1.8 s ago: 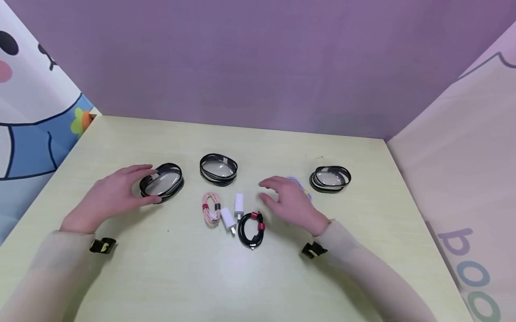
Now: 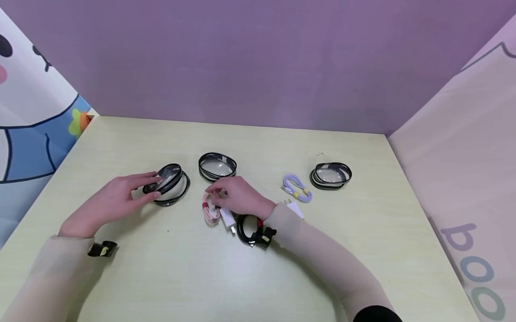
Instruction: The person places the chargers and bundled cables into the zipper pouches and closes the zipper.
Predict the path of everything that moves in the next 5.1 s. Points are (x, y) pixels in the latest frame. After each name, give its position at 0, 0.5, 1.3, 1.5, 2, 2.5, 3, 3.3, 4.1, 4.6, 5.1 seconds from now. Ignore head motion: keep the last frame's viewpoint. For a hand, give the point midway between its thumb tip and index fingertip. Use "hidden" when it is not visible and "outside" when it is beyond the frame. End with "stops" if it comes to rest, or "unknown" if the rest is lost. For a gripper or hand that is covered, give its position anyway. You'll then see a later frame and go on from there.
black zipper pouch with clear lid: (169, 184) (169, 184) (169, 184) (170, 185) (175, 187) (175, 189) (179, 192) stops
coiled pink cable: (210, 209) (211, 209) (214, 206) (214, 203) (203, 194) (191, 195) (185, 195) stops
left hand: (158, 186) (157, 187) (157, 187) (158, 186) (162, 188) (166, 193) stops
right hand: (207, 197) (209, 198) (213, 190) (213, 188) (211, 182) (202, 184) (196, 185) (194, 185) (199, 182) (214, 194) (218, 219)

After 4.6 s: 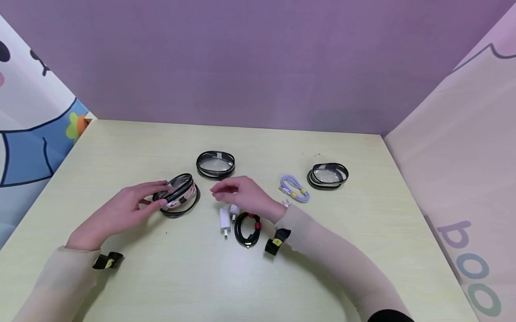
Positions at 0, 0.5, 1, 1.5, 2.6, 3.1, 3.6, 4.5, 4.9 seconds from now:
white charger: (225, 219) (225, 219) (222, 212) (211, 207) (190, 197) (186, 197) (184, 201) (185, 195) (190, 198)
left hand: (167, 196) (166, 196) (166, 196) (166, 194) (167, 194) (168, 194) (170, 198) (181, 202) (181, 206)
right hand: (212, 195) (216, 220) (215, 212) (208, 198) (188, 198) (191, 196) (192, 196) (203, 195) (222, 195)

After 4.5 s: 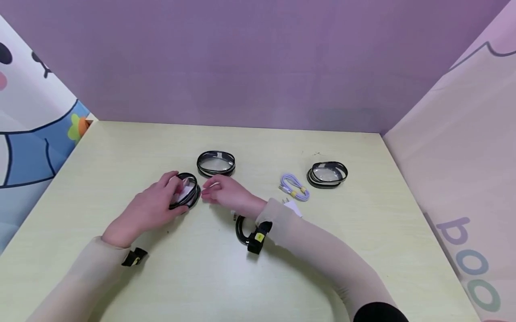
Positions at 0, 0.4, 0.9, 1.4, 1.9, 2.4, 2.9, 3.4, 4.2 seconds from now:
black zipper pouch with clear lid: (185, 192) (188, 197) (194, 204) (201, 214) (212, 226) (215, 230) stops
coiled pink cable: (182, 190) (187, 193) (195, 202) (201, 212) (210, 223) (213, 227) stops
white charger: (186, 194) (191, 198) (197, 206) (204, 218) (213, 231) (215, 236) stops
coiled black cable with red ties: (245, 229) (245, 229) (245, 229) (256, 212) (256, 203) stops
left hand: (182, 201) (182, 205) (193, 211) (198, 219) (208, 230) (210, 234) (210, 233) (209, 234) (213, 236)
right hand: (203, 194) (222, 194) (229, 250) (233, 237) (235, 222) (235, 227) (237, 230) (236, 230) (235, 221)

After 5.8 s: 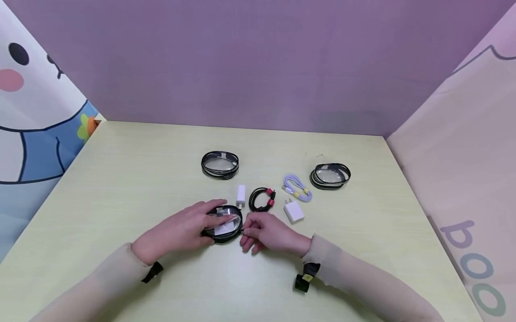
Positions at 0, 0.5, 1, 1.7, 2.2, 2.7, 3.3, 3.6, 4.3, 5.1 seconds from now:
coiled pink cable: hidden hidden (217, 222) (219, 229) (222, 228) (225, 225) (223, 222) stops
white charger: (224, 228) (225, 224) (228, 223) (231, 218) (231, 215) (229, 212) hidden hidden hidden hidden
right hand: (243, 234) (238, 236) (241, 217) (246, 223) (245, 229) (243, 235) (246, 222) (246, 221) (246, 235) (243, 235)

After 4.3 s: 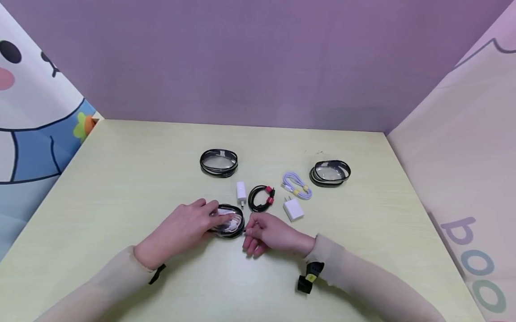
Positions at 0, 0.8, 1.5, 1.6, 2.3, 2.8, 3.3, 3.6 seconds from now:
black zipper pouch with clear lid: (226, 221) (222, 219) (192, 199) (188, 197) (174, 188) stops
coiled pink cable: (228, 221) (225, 220) (194, 198) (190, 196) (176, 185) (171, 186) hidden hidden
left hand: (223, 225) (219, 225) (186, 204) (183, 201) (174, 184) (200, 162) (211, 163) (215, 168)
right hand: (245, 234) (242, 233) (258, 209) (260, 207) (251, 192) (237, 189) (236, 193) (241, 192)

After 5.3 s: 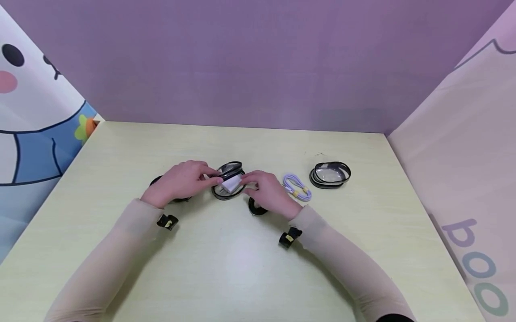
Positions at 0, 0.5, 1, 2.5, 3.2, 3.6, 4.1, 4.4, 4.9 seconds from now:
black zipper pouch with clear lid: (228, 180) (230, 180) (230, 181) (231, 181) (231, 181) (231, 182) (232, 186) (232, 191) (234, 197)
white charger: (231, 183) (231, 183) (231, 183) (231, 183) (231, 183) (233, 185) (234, 186) (233, 190) (235, 198)
coiled black cable with red ties: (259, 204) (259, 204) (261, 201) (233, 185) (232, 183) (232, 183) (233, 187) (233, 190) (234, 197)
left hand: (221, 179) (220, 177) (219, 176) (221, 173) (225, 176) (229, 187) (230, 194) (229, 197) (227, 204)
right hand: (240, 187) (263, 184) (263, 192) (246, 176) (246, 180) (249, 177) (250, 183) (251, 187) (246, 190)

